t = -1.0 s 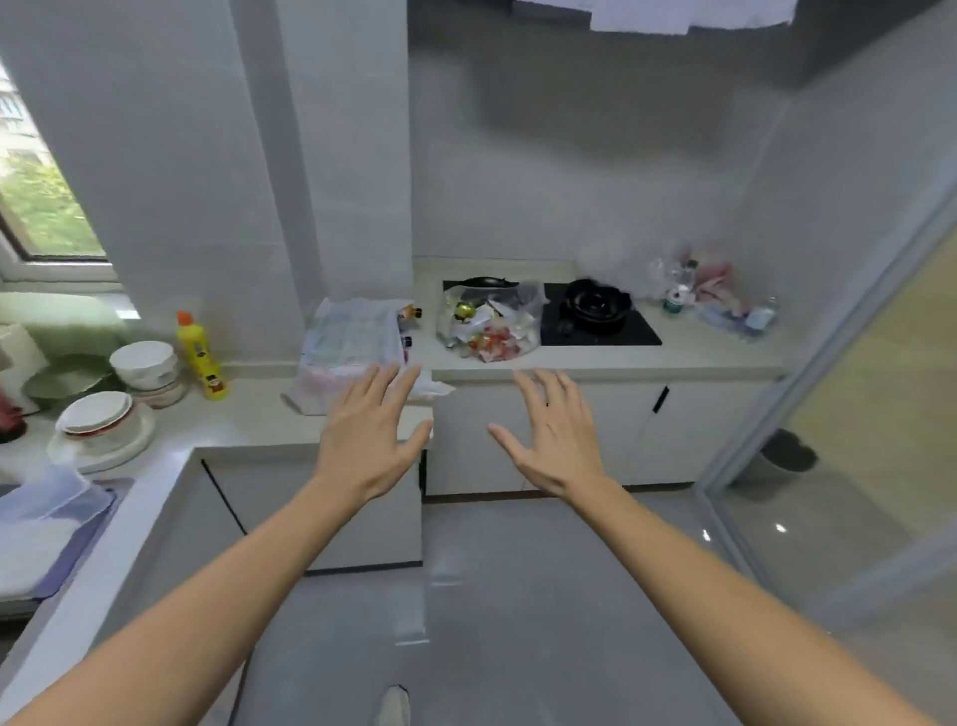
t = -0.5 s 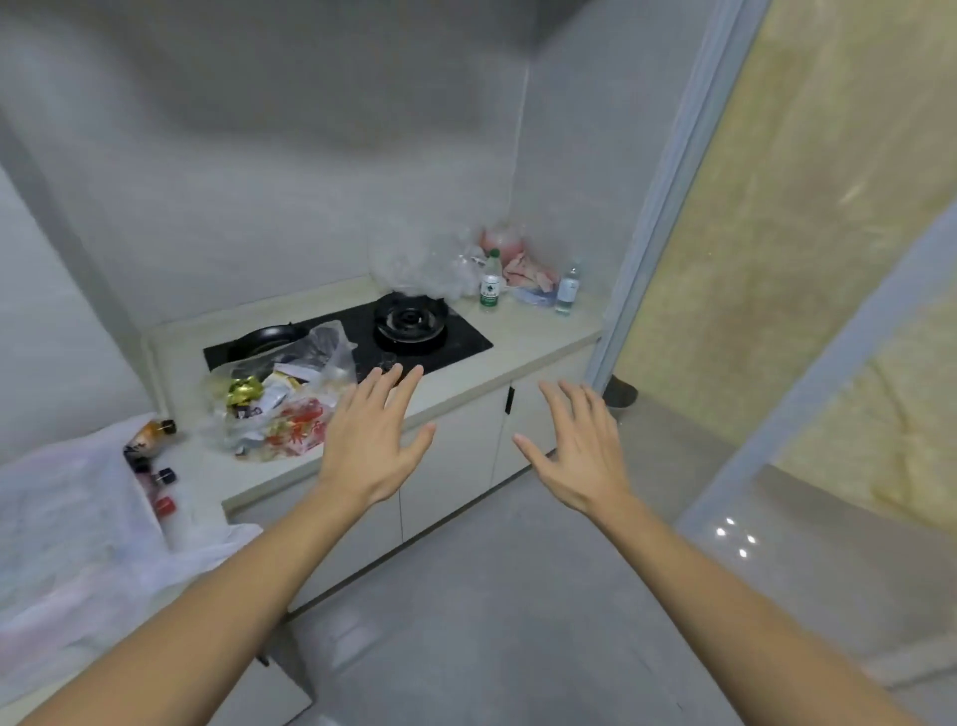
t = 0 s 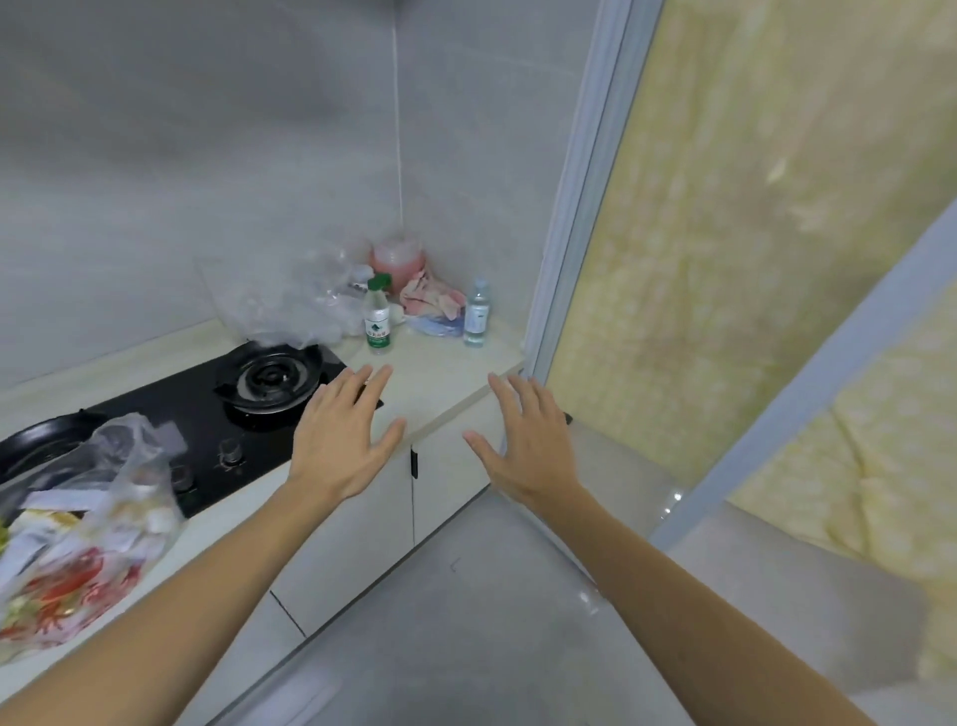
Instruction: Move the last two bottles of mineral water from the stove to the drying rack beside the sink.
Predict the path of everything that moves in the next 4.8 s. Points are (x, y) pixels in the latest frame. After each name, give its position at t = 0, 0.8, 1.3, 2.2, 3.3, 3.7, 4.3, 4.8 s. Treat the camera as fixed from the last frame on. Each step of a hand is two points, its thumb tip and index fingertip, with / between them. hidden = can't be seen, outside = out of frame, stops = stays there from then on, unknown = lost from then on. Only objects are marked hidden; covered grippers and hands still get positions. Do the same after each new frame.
green-capped water bottle: (377, 316) (380, 319) (381, 320) (350, 327) hidden hidden hidden hidden
blue-capped water bottle: (477, 314) (477, 314) (472, 318) (387, 305) outside hidden hidden hidden
left hand: (400, 418)/(382, 371) (405, 273)/(393, 257) (382, 290)/(377, 287) (343, 280)/(329, 290) unknown
right hand: (470, 428)/(497, 376) (463, 282)/(473, 259) (473, 291)/(474, 285) (377, 269)/(388, 268) unknown

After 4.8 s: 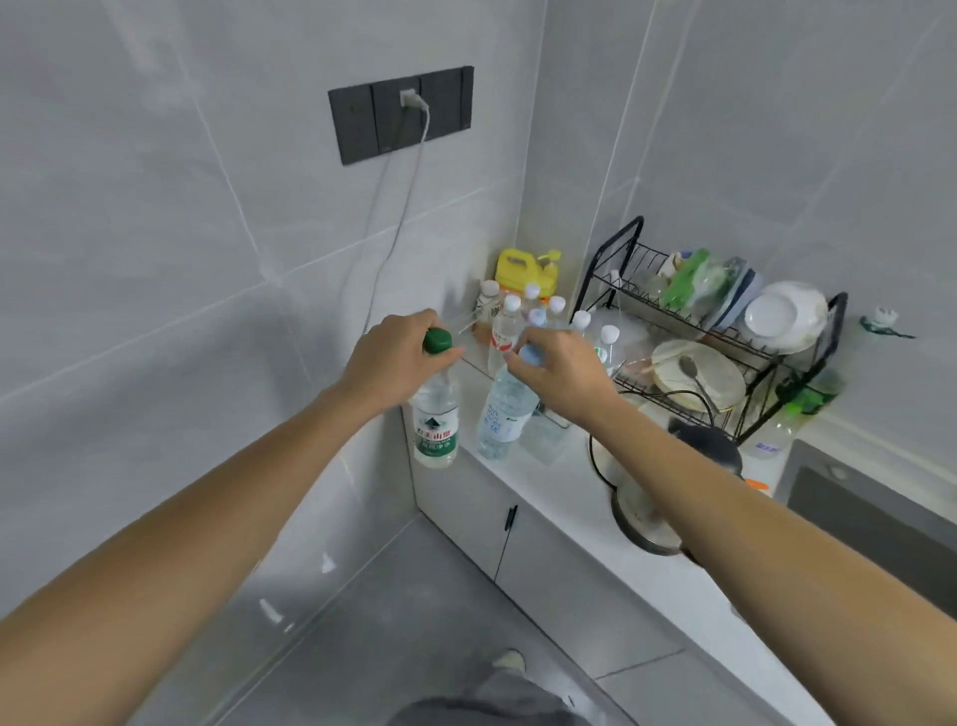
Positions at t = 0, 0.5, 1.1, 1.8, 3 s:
green-capped water bottle: (435, 407) (474, 306) (481, 327) (480, 341) (483, 343)
blue-capped water bottle: (507, 407) (518, 318) (513, 338) (504, 360) (508, 360)
left hand: (462, 349)/(437, 346) (493, 274)/(473, 270) (505, 306)/(497, 297) (501, 330)/(496, 317) (493, 333)/(496, 317)
right hand: (510, 355)/(529, 369) (521, 279)/(539, 289) (513, 306)/(525, 313) (501, 338)/(518, 334) (507, 345)/(520, 334)

